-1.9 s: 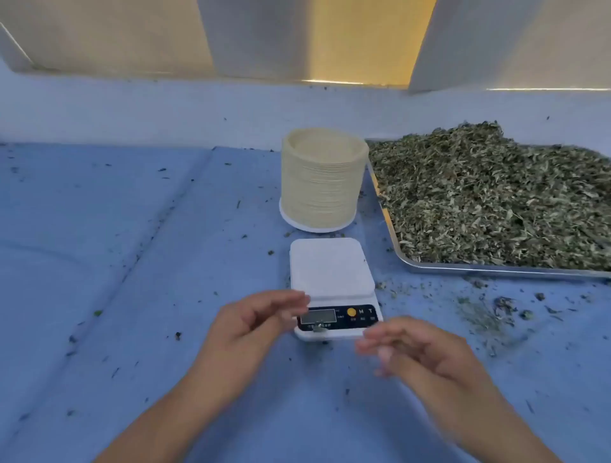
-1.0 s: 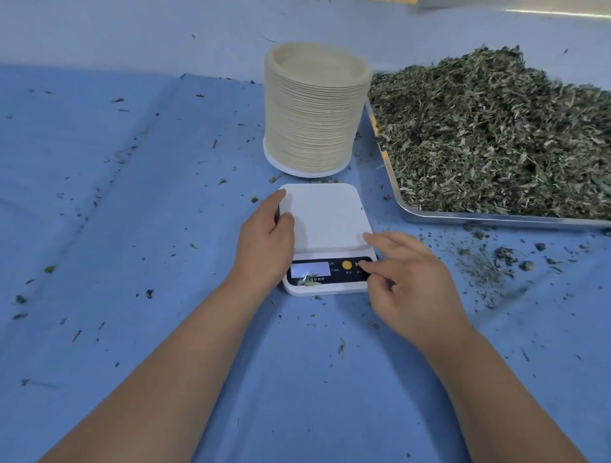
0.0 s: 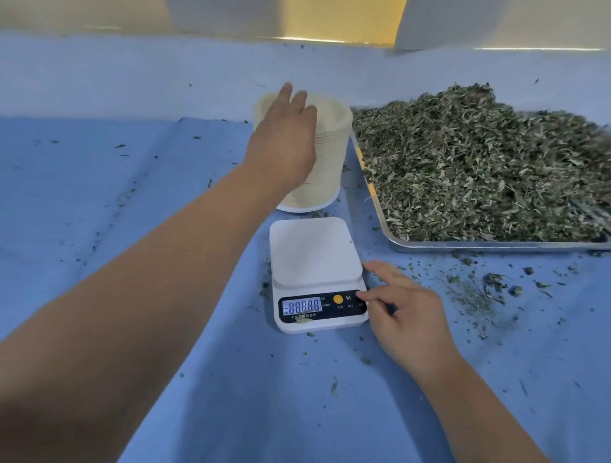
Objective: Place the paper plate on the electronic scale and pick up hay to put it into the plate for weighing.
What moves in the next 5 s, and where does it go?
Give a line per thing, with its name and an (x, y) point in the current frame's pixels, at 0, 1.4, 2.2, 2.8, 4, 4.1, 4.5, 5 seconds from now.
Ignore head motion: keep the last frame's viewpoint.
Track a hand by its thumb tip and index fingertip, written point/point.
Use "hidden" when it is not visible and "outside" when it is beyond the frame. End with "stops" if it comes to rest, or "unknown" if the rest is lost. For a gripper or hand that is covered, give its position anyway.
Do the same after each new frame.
beige paper plate: (317, 112) (371, 160) (312, 239) (310, 242) stops
left hand: (291, 130)/(305, 106) (332, 183)/(340, 176) (257, 222)/(261, 204) (257, 228)/(261, 219) (264, 226)/(278, 235) (263, 228)/(274, 234) (259, 229)/(276, 231) (259, 228)/(282, 231)
right hand: (375, 302)/(358, 295) (430, 202)/(401, 205) (351, 241)/(349, 232) (362, 298)/(365, 229) (357, 297)/(356, 232) stops

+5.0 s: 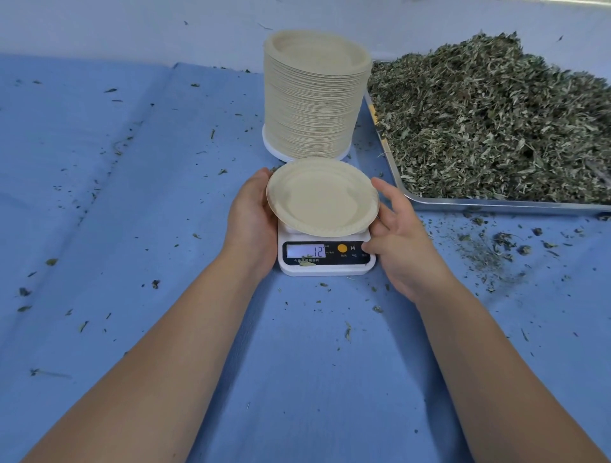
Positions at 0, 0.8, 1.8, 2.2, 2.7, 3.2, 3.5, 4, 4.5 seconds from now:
handful of dried hay: hidden (414, 163) (418, 147) (396, 98) (316, 199) stops
left hand: (272, 177)/(297, 180) (269, 171)/(285, 174) (266, 172)/(282, 170) (268, 172)/(281, 174) (269, 174)/(292, 173) (275, 170)/(287, 177) (267, 172)/(271, 165) stops
right hand: (369, 254)/(372, 188) (411, 165)/(410, 156) (405, 133)/(421, 162) (376, 78)/(391, 119) (317, 154)/(326, 175) (407, 166)/(420, 172) (403, 169)/(412, 186) (407, 153)/(419, 177) (401, 159)/(416, 183)

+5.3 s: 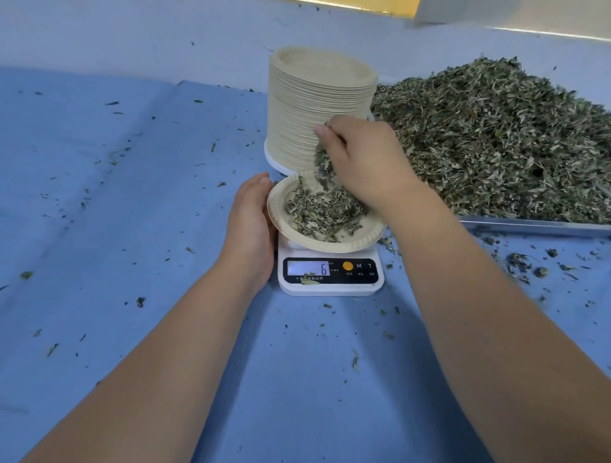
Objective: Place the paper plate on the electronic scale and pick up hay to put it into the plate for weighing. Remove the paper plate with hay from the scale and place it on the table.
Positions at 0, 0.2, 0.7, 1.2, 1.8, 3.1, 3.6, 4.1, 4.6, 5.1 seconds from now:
beige paper plate: (326, 215) (326, 215) (326, 215) (326, 215) (326, 212) (101, 201) outside outside outside outside
handful of dried hay: (327, 167) (316, 189) (326, 200) (326, 200) hidden hidden hidden hidden hidden hidden
left hand: (268, 178)/(273, 173) (268, 179)/(274, 173) (269, 179)/(275, 174) (272, 182)/(281, 184) (279, 186)/(280, 189) (23, 186)/(17, 180) outside outside outside outside
right hand: (320, 127)/(337, 153) (306, 157)/(329, 179) (368, 112)/(363, 144) (433, 160)/(417, 175) (389, 180)/(387, 201) (99, 246)/(133, 221) outside outside outside outside

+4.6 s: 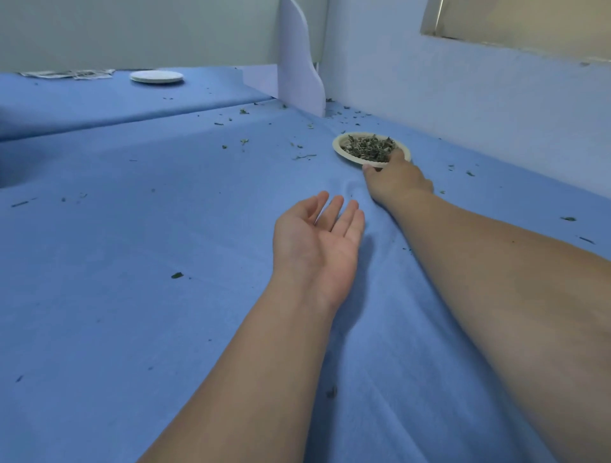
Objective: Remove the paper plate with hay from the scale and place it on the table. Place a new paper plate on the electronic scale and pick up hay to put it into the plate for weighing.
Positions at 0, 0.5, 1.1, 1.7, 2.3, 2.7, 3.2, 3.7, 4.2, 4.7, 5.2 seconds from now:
beige paper plate: (371, 150) (372, 150) (371, 149) (371, 149) (371, 149) (360, 139) (359, 119) stops
left hand: (324, 206)/(338, 198) (330, 205)/(342, 198) (338, 203)/(346, 189) (350, 211)/(358, 194) (349, 177)/(348, 168) (344, 161)/(337, 156) (336, 154)/(331, 148) (338, 148)/(339, 142) (398, 159)/(404, 143) outside unknown
right hand: (368, 164)/(395, 154) (372, 184)/(383, 170) (375, 201)/(385, 187) (375, 202)/(382, 185) (409, 167)/(412, 170) (377, 145)/(373, 148) (367, 133)/(357, 129) (364, 121)/(361, 119) (405, 145)/(402, 144) outside unknown

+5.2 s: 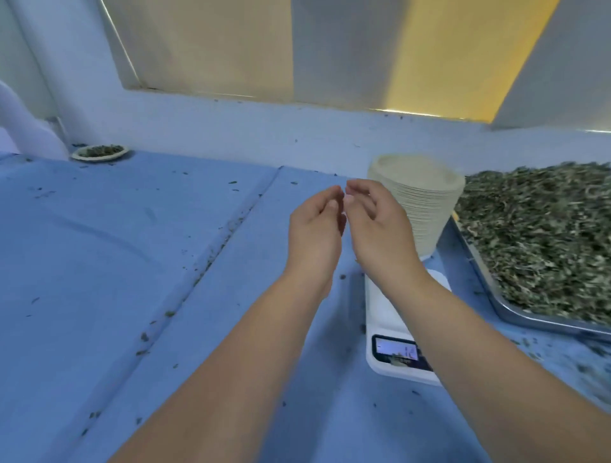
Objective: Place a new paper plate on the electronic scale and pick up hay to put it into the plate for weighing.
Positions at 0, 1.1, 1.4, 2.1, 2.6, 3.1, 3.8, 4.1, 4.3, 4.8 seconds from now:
beige paper plate: (417, 173) (445, 176) (449, 164) (536, 214) (474, 269) (425, 286) (420, 294) stops
left hand: (332, 212)/(348, 194) (424, 182)/(423, 183) (414, 168)/(417, 172) (496, 224)/(484, 222) (433, 264)/(432, 232) (368, 253)/(356, 251) (364, 257)/(346, 246) (362, 257)/(344, 248) (361, 254)/(347, 248) (351, 254)/(342, 255)
right hand: (351, 199)/(345, 182) (511, 283)/(510, 261) (506, 283)/(504, 262) (568, 243)/(536, 241) (492, 272)/(484, 273) (456, 276)/(446, 277) (484, 283)/(501, 289) (485, 279)/(506, 303) (488, 278)/(503, 283) (489, 276)/(506, 302)

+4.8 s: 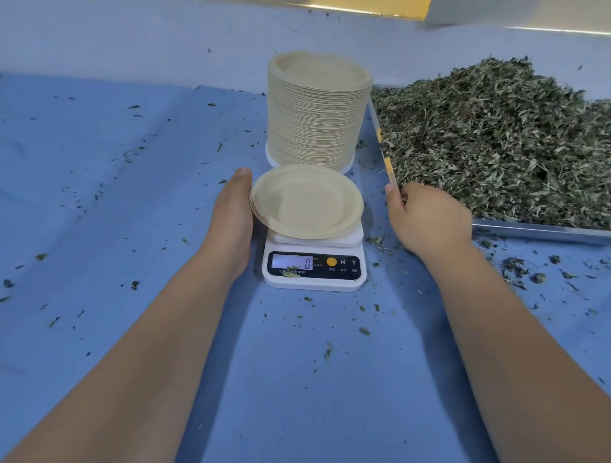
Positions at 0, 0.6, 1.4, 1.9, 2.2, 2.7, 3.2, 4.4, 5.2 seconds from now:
handful of dried hay: hidden hidden (409, 162) (326, 148) (291, 204) (307, 201) stops
left hand: (248, 171)/(250, 176) (255, 177)/(242, 191) (254, 175)/(241, 186) (258, 174)/(245, 188) (256, 171)/(248, 180) (255, 176)/(246, 186) (249, 186)/(241, 195) (244, 184)/(240, 190) (242, 186)/(244, 191)
right hand: (394, 184)/(410, 209) (400, 184)/(411, 211) (400, 150)/(418, 179) (305, 133)/(325, 161) (273, 171)/(279, 177) (365, 158)/(361, 168) (392, 182)/(411, 210) (393, 186)/(414, 217) (274, 134)/(294, 152)

